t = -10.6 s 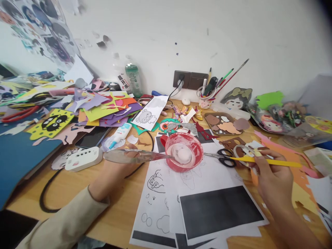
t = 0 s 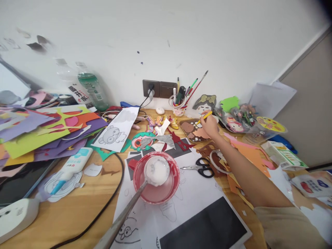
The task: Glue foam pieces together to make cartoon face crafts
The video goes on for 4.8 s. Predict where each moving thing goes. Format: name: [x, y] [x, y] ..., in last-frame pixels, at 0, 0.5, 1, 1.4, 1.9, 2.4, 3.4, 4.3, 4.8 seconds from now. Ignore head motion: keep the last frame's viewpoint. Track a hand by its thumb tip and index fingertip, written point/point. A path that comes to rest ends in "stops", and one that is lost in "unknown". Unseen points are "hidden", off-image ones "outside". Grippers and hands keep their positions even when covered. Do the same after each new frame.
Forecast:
red plastic glue bowl: [156, 178] [156, 178] [156, 178] [156, 178] [158, 177] [151, 177] hidden [53, 207] [66, 205]
long metal spoon: hidden hidden [83, 237] [83, 237] [75, 242] [27, 235] hidden hidden hidden
yellow craft knife: [204, 118] [237, 148] [242, 175] [242, 175] [242, 176] [241, 176] [214, 206] [211, 203] outside
right hand: [204, 117]/[205, 114] [223, 143]/[227, 138] [231, 167]/[233, 162] [230, 168]/[233, 162] [230, 169]/[234, 163] [229, 169]/[232, 164] [203, 198]/[199, 198] [201, 194]/[197, 194] outside

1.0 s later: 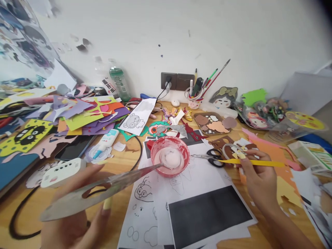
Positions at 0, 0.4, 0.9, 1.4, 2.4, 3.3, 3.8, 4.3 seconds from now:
red plastic glue bowl: [170, 156] [170, 156] [169, 157] [164, 155] hidden [95, 165] [104, 165] [104, 165]
long metal spoon: [117, 183] [117, 183] [113, 183] [91, 165] hidden [36, 202] [85, 193] [85, 193]
yellow craft knife: [252, 163] [251, 163] [251, 164] [250, 163] [217, 182] [215, 179] [239, 244] [308, 199]
left hand: [108, 199]/[97, 168] [142, 152]/[145, 140] [149, 144]/[150, 146] [146, 142]/[148, 142] unknown
right hand: [241, 156]/[245, 153] [240, 157]/[244, 153] [240, 158]/[245, 154] [239, 158]/[242, 154] [209, 179]/[205, 180] [207, 176]/[204, 176] [224, 233]/[212, 220] [292, 189]/[287, 176]

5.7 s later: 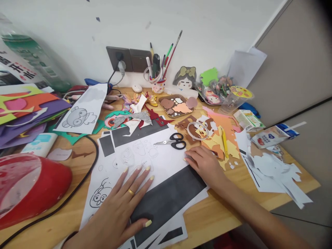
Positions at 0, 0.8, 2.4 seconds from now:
right hand: [187, 157]/[186, 155] [250, 163]/[248, 154] [248, 165]/[246, 158]

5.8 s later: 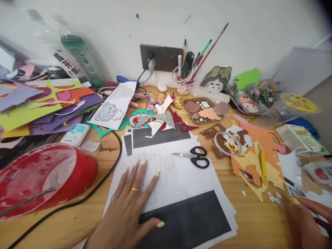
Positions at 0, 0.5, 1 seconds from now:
white sketch sheet with wide black band: [169, 194] [173, 199] [172, 198]
left hand: [160, 218]/[159, 177] [151, 203]/[135, 167] outside/[174, 200]

